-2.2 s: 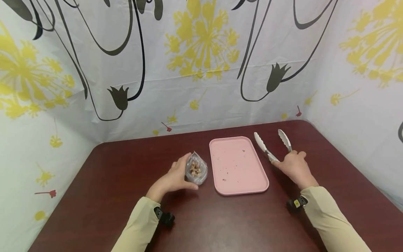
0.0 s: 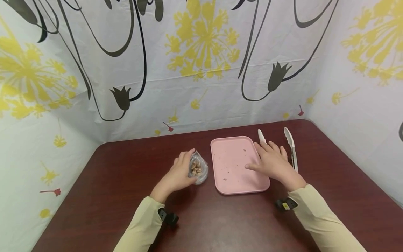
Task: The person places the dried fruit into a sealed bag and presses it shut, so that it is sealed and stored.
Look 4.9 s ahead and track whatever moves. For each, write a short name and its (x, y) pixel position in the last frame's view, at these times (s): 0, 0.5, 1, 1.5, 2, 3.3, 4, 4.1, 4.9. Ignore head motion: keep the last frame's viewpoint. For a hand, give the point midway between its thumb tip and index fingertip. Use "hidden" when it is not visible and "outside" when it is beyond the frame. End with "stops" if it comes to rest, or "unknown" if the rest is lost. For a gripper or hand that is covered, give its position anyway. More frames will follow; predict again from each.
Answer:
clear zip bag of dried fruit: (198, 169) (199, 170) (197, 171) (197, 171) (197, 171) (199, 165) (204, 155) stops
left hand: (200, 163) (198, 164) (196, 167) (195, 166) (194, 165) (189, 155) (197, 161) (198, 160) (194, 162)
right hand: (254, 154) (244, 160) (237, 163) (227, 165) (217, 161) (217, 154) (224, 144) stops

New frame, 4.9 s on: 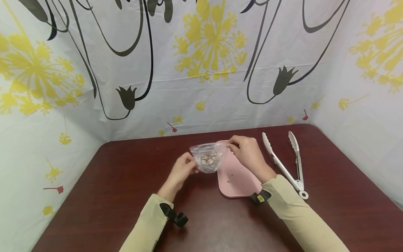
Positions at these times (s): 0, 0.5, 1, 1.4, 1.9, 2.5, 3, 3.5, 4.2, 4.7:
clear zip bag of dried fruit: (208, 157) (213, 155) (213, 153) (213, 152) (215, 149) (217, 148) stops
left hand: (199, 163) (204, 166) (207, 162) (207, 162) (205, 163) (203, 165) (202, 168) (203, 171) (205, 168) (204, 152)
right hand: (231, 145) (234, 141) (235, 139) (235, 139) (237, 136) (239, 130) (240, 127) (240, 124) (238, 124) (236, 126)

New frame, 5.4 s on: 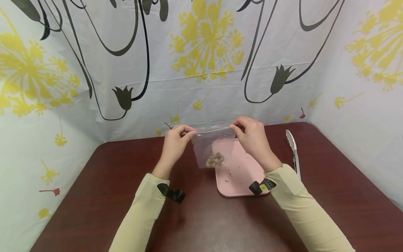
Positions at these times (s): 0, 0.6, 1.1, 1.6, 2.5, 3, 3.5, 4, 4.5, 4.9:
clear zip bag of dried fruit: (213, 146) (207, 141) (208, 136) (208, 136) (207, 135) (207, 132) (208, 131) (206, 134) (207, 142) (208, 146)
left hand: (200, 132) (195, 125) (194, 119) (195, 120) (192, 120) (188, 120) (189, 120) (192, 119) (196, 124) (199, 129)
right hand: (234, 127) (236, 137) (230, 152) (228, 150) (231, 151) (234, 149) (235, 149) (230, 152) (231, 133) (232, 128)

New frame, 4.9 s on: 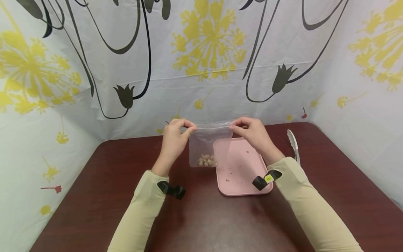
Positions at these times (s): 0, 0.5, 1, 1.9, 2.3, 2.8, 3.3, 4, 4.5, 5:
clear zip bag of dried fruit: (210, 145) (210, 145) (211, 147) (214, 150) (211, 152) stops
left hand: (200, 127) (196, 129) (198, 130) (204, 135) (203, 135) (205, 135) (208, 136) stops
right hand: (233, 127) (232, 129) (232, 130) (229, 134) (226, 135) (224, 136) (222, 136) (220, 138) (215, 138) (214, 138)

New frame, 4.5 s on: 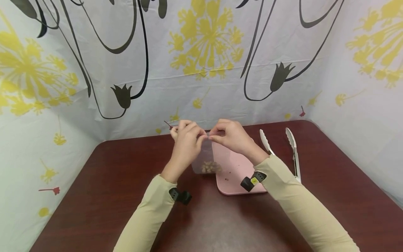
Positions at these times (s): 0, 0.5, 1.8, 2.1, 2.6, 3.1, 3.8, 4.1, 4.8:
clear zip bag of dried fruit: (208, 152) (207, 152) (203, 153) (201, 152) (203, 151) (204, 149) (204, 148) (200, 148) (193, 155)
left hand: (210, 136) (209, 136) (198, 140) (194, 139) (189, 143) (196, 154) (195, 164) (193, 168) (181, 180)
right hand: (213, 137) (212, 137) (220, 135) (219, 133) (218, 134) (222, 130) (221, 127) (218, 126) (210, 130)

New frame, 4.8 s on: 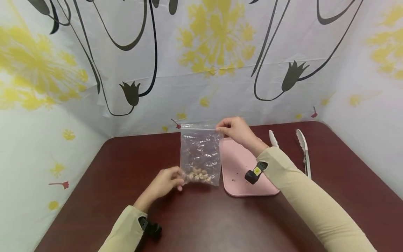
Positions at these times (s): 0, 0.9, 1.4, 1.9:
clear zip bag of dried fruit: (200, 155) (201, 162) (202, 166) (203, 169)
left hand: (188, 180) (187, 186) (186, 185) (187, 189)
right hand: (218, 130) (215, 138) (217, 145) (219, 149)

